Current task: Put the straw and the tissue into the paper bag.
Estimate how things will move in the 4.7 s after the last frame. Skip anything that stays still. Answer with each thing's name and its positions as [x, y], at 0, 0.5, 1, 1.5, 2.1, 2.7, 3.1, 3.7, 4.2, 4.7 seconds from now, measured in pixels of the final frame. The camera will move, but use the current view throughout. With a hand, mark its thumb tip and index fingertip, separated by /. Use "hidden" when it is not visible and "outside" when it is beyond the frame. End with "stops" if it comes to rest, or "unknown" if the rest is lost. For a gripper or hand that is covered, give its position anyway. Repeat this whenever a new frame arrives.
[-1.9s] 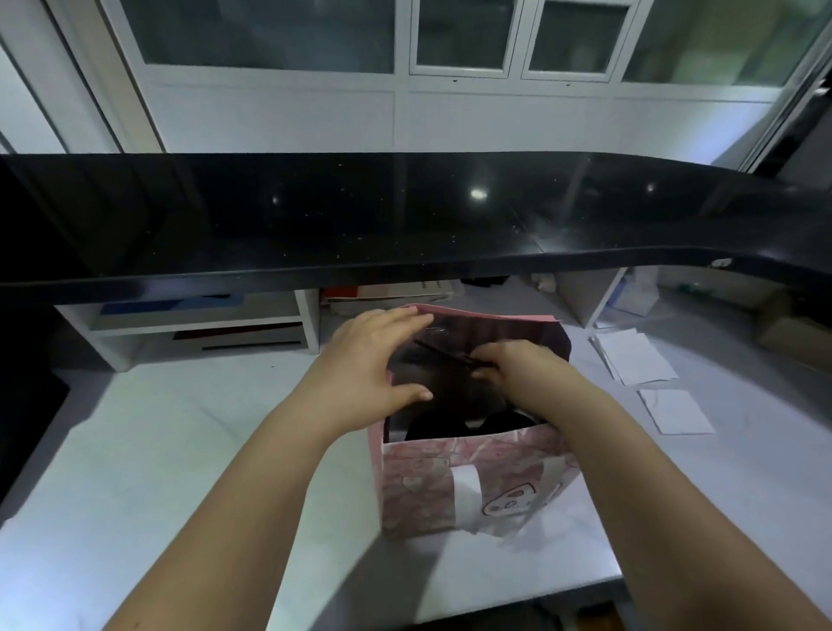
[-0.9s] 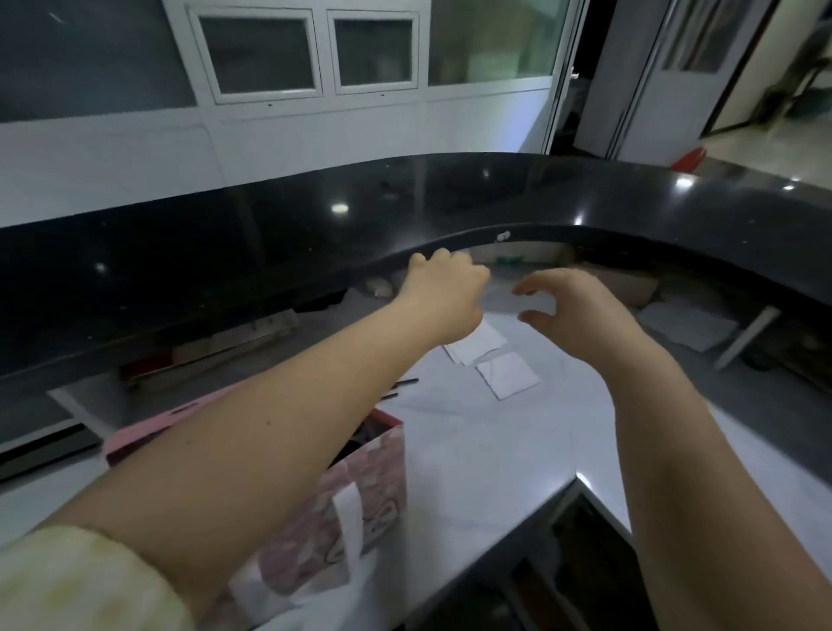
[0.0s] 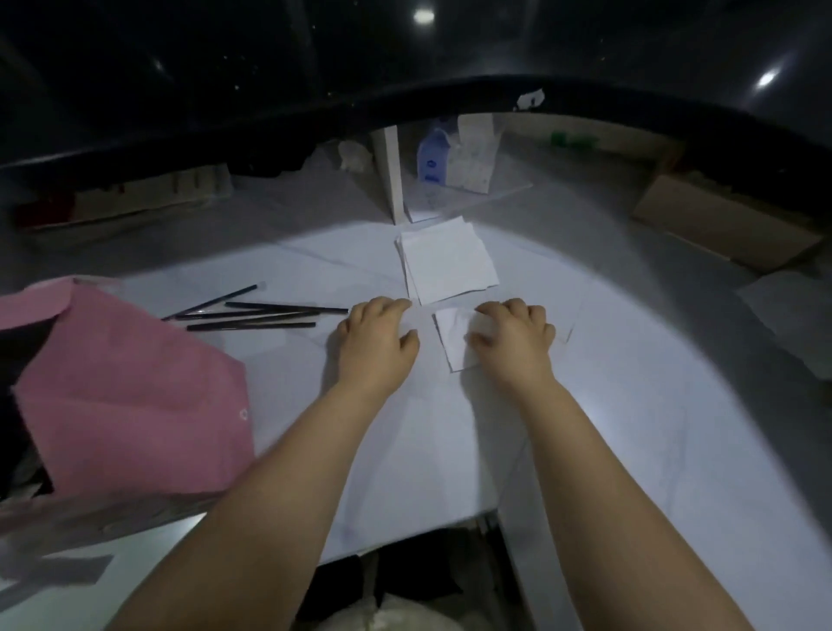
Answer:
white tissue: [462, 338] [440, 271] [431, 265] [444, 238] outside outside outside hidden hidden hidden
left hand: [409, 329]/[404, 299] [395, 275]/[385, 242] [392, 277]/[385, 241] [391, 233]/[391, 186] outside outside outside outside outside outside
right hand: [474, 334]/[480, 314] [450, 266]/[452, 236] [443, 258]/[443, 246] [455, 226]/[451, 205] outside outside outside [20, 458]/[45, 415] [87, 370]/[84, 369] [57, 382]/[54, 361]

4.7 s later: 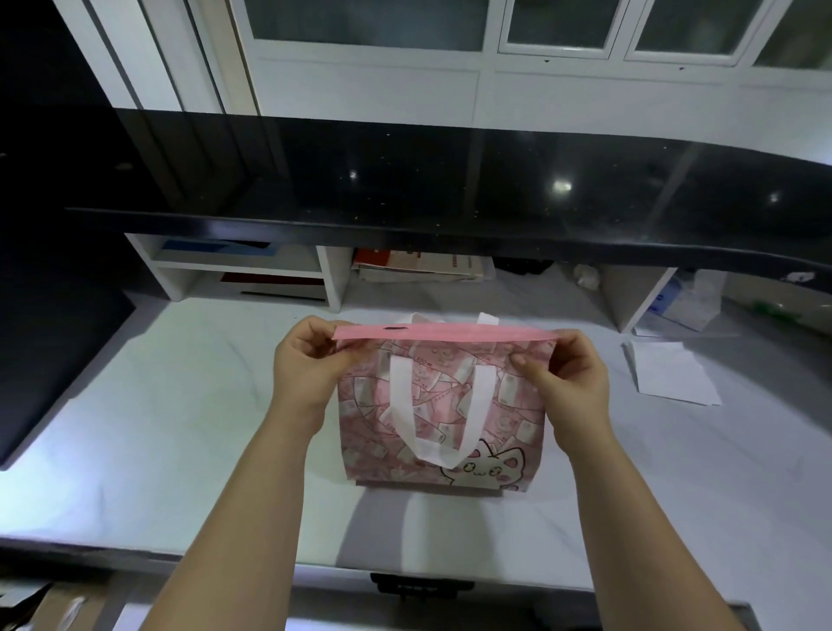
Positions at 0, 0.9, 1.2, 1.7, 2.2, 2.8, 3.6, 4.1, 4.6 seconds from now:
pink paper bag with cat print: [445, 406] [444, 423] [448, 423] [441, 419] [442, 414] [448, 412] [650, 418] outside hidden
left hand: [370, 350]/[347, 339] [380, 369]/[373, 353] [430, 356]/[451, 353] [403, 346]/[407, 352] [354, 351]/[367, 346] [376, 473]/[367, 443] [519, 423]/[536, 413] outside unknown
right hand: [512, 360]/[535, 346] [511, 379]/[526, 362] [475, 364]/[460, 357] [488, 359]/[490, 363] [533, 359]/[520, 357] [490, 477]/[506, 443] [755, 582]/[801, 555] unknown

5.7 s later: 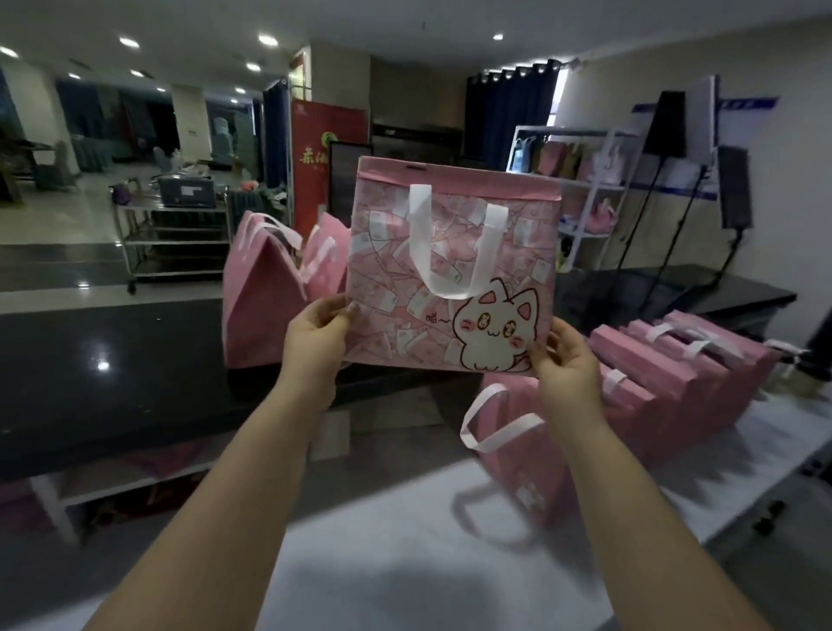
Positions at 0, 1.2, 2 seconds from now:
pink paper bag with cat print: [450, 268] [557, 269] [552, 276]
left hand: [354, 303]/[356, 298] [567, 306]/[574, 303] [536, 292]/[529, 274]
right hand: [527, 340]/[529, 316] [565, 302]/[566, 282] [557, 306]/[559, 287]

